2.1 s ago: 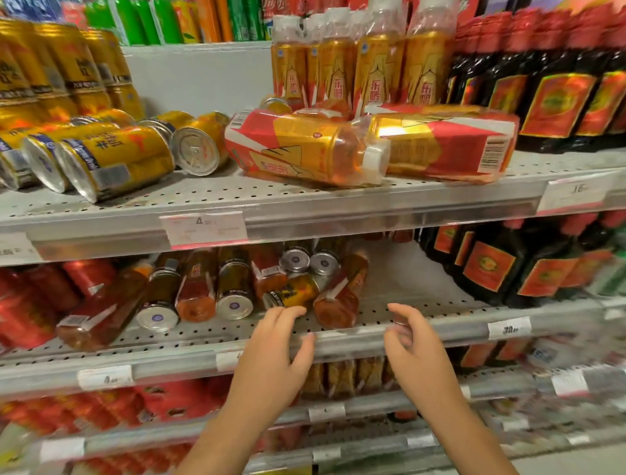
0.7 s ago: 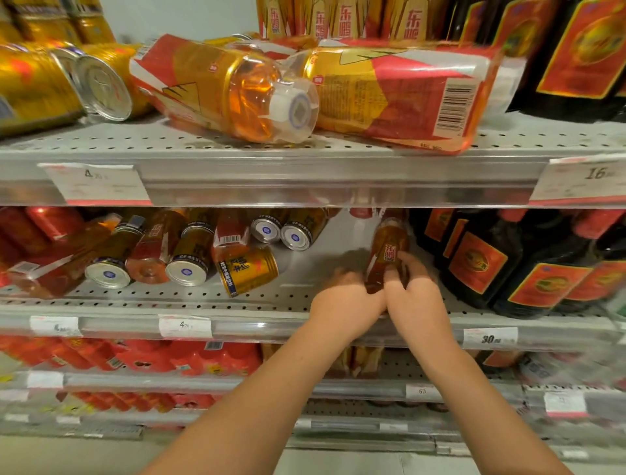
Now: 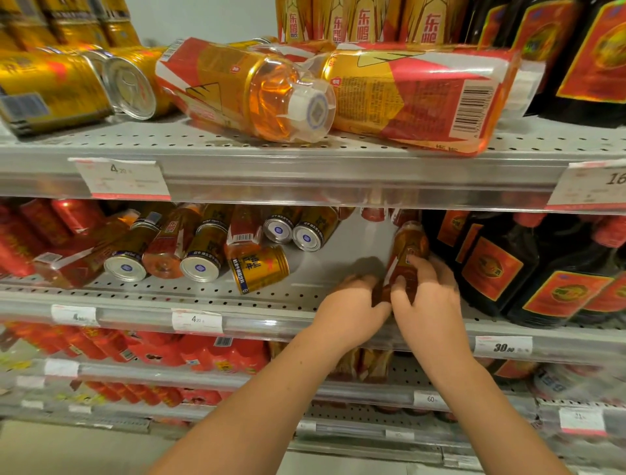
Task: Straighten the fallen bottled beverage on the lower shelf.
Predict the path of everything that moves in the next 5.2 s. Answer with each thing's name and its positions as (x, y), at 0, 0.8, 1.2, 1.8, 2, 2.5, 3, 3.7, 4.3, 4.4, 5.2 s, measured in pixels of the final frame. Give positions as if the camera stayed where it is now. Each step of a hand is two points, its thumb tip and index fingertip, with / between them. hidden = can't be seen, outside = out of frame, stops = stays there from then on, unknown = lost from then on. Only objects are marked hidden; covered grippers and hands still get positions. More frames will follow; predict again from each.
amber drink bottle with red and gold label: (404, 262) (417, 266) stops
amber drink bottle with red and gold label: (86, 252) (86, 252) (86, 252) (94, 241) (65, 242) (95, 247) (343, 262) (360, 268) stops
gold Red Bull can: (259, 268) (259, 268) (259, 268) (259, 268) (259, 268) (259, 268) (259, 268) (259, 268) (256, 273) (248, 271) (49, 246)
left hand: (390, 297)/(381, 283) (253, 289)/(245, 248) (184, 276)/(190, 247) (90, 268)/(70, 244) (61, 257)/(52, 238) (76, 261)/(78, 232) (344, 284)/(331, 273) (322, 304)/(323, 295) (121, 257)/(118, 248) (118, 254)/(119, 249) (23, 278)/(35, 266)
right hand: (400, 281)/(411, 255) (302, 237)/(330, 213) (228, 236)/(245, 224) (101, 271)/(120, 237) (113, 273)/(119, 240) (142, 248)/(168, 229) (354, 263)/(356, 263) (306, 248)/(314, 221) (227, 280)/(270, 255) (218, 278)/(260, 256) (21, 264)/(54, 218)

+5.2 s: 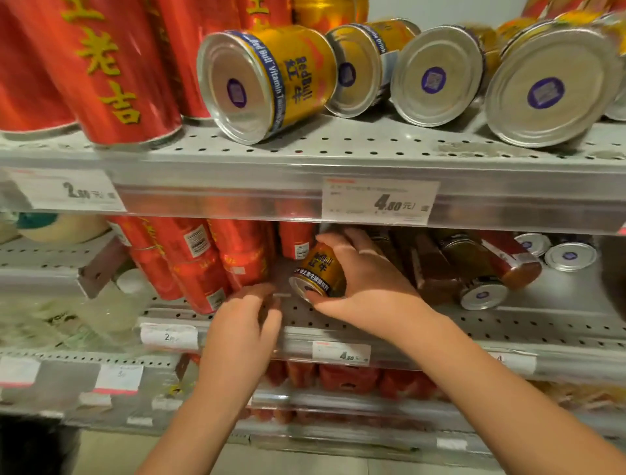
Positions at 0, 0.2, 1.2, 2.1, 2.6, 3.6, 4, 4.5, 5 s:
gold Red Bull can: (321, 272) (314, 284) stops
gold Red Bull can: (531, 243) (531, 243) (531, 243) (532, 242) (530, 230) (526, 207) (525, 205) (364, 222) (340, 224)
gold Red Bull can: (570, 254) (570, 254) (570, 254) (572, 245) (560, 249) (572, 243) (581, 226) (447, 276) (426, 306)
left hand: (273, 309)/(277, 293) (259, 315)/(253, 325) (356, 328)/(357, 334) (542, 252)/(516, 241) (562, 225)/(540, 215) (538, 225)/(514, 210) (541, 225)/(528, 184) (367, 242)/(353, 201) (365, 236)/(343, 205)
right hand: (303, 297)/(316, 237) (298, 309)/(303, 253) (494, 287)/(494, 261) (573, 246)/(584, 221) (556, 225)/(549, 218) (556, 241)/(558, 209) (568, 231)/(593, 198) (436, 297)/(456, 244) (409, 325)/(440, 277)

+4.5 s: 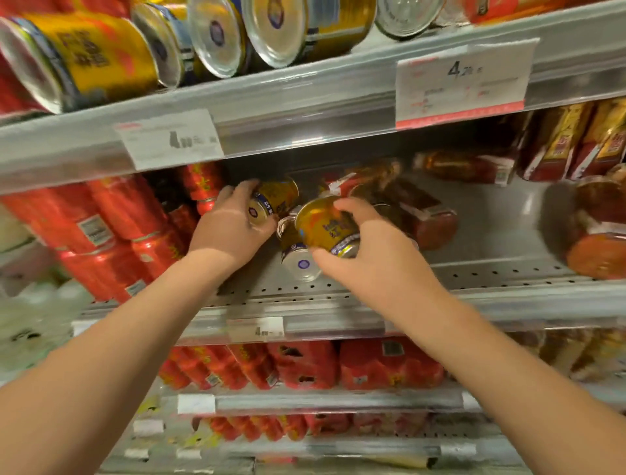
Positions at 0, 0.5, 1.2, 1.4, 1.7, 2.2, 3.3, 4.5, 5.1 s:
amber drink bottle with red and gold label: (423, 214) (423, 214) (423, 214) (423, 214) (423, 214) (423, 214) (436, 202) (502, 198) (515, 202)
gold Red Bull can: (272, 201) (258, 209) (254, 218) (258, 218) (261, 218) stops
gold Red Bull can: (329, 229) (307, 261) (303, 266) (306, 269) (304, 271) (306, 274) (331, 269) stops
gold Red Bull can: (299, 255) (299, 255) (278, 255) (279, 257) (276, 257) hidden (269, 253) stops
left hand: (273, 218)/(257, 182) (281, 216)/(260, 192) (275, 221)/(246, 213) (272, 222)/(247, 217) (266, 220)/(249, 215) (305, 220)/(305, 221) (419, 234)/(404, 211) (405, 257)/(397, 208) (365, 215)/(325, 212)
right hand: (312, 249)/(334, 198) (291, 281)/(323, 232) (290, 280)/(322, 256) (299, 282)/(324, 259) (312, 279)/(332, 260) (314, 283)/(332, 272) (439, 222)/(440, 191) (500, 215)/(510, 184) (386, 211)/(398, 188)

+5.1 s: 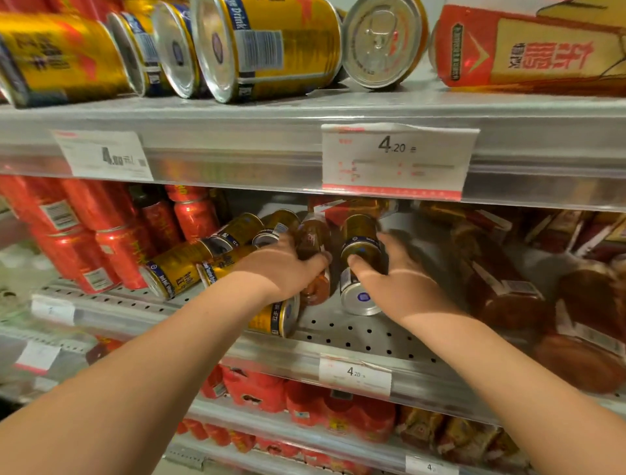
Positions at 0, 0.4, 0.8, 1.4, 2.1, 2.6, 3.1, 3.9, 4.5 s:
amber drink bottle with red and gold label: (313, 257) (317, 245) (330, 247) (431, 294) (422, 309) stops
gold Red Bull can: (361, 279) (361, 273) (358, 282) (348, 282) (362, 282) (330, 278) (323, 276) (294, 262) (295, 263)
gold Red Bull can: (360, 231) (360, 231) (360, 231) (360, 231) (360, 231) (347, 235) (327, 236) (321, 235) (318, 230)
left hand: (331, 252)/(298, 236) (331, 225)/(305, 219) (341, 233)/(325, 209) (459, 287)/(415, 274) (386, 274)/(385, 254) (342, 262)/(317, 250) (327, 262)/(319, 253) (302, 256)/(308, 233) (296, 237)/(297, 229)
right hand: (352, 253)/(375, 228) (343, 256)/(361, 227) (369, 232)/(363, 228) (461, 283)/(444, 264) (403, 263)/(393, 241) (346, 222)/(347, 223) (339, 223)/(330, 220) stops

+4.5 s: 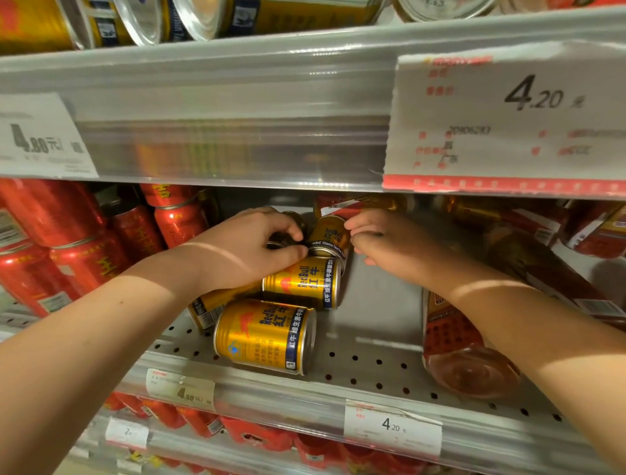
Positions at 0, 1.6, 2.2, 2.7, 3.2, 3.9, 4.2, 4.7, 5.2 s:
amber drink bottle with red and gold label: (466, 338) (466, 338) (466, 338) (466, 338) (466, 338) (466, 338) (466, 338) (526, 324) (539, 341)
amber drink bottle with red and gold label: (360, 205) hidden hidden (418, 231) (414, 268) (437, 285) (513, 266) (526, 295) (526, 295)
amber drink bottle with red and gold label: (504, 215) hidden hidden (493, 198) (487, 213) (489, 216) (527, 224) (540, 226) (540, 226)
gold Red Bull can: (330, 238) (347, 245) stops

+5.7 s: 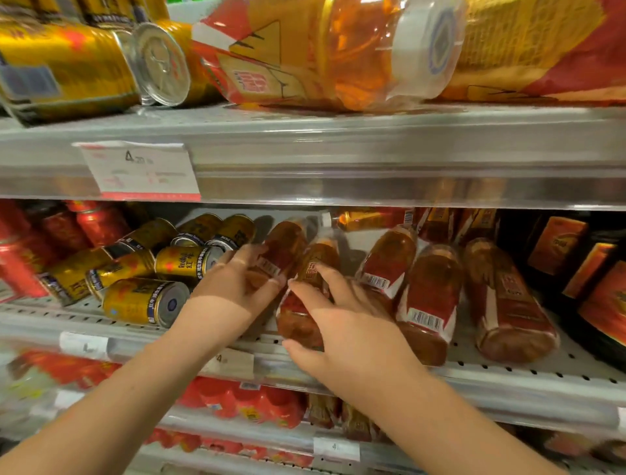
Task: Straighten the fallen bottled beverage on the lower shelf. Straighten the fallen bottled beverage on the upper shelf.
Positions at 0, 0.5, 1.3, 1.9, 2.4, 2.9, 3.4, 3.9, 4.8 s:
amber drink bottle with red and gold label: (311, 289) (321, 280) (328, 280) (328, 280) (328, 280) (328, 280) (328, 280) (328, 280) hidden
amber drink bottle with red and gold label: (274, 257) (293, 254) (275, 264) (275, 268) (275, 268) (275, 268) (275, 268) (275, 268) hidden
amber drink bottle with red and gold label: (543, 49) (543, 49) (543, 49) (543, 49) (543, 49) (543, 49) (559, 47) (508, 85) outside
amber drink bottle with red and gold label: hidden hidden outside outside outside outside (576, 14) outside outside
left hand: (281, 278)/(268, 249) (287, 284)/(279, 247) (263, 288)/(260, 257) (248, 328)/(256, 322) (459, 168)/(517, 139) outside outside (515, 45)/outside outside
right hand: (285, 333)/(289, 268) (303, 316)/(318, 283) (323, 364)/(329, 335) (330, 368)/(321, 346) outside outside outside outside outside

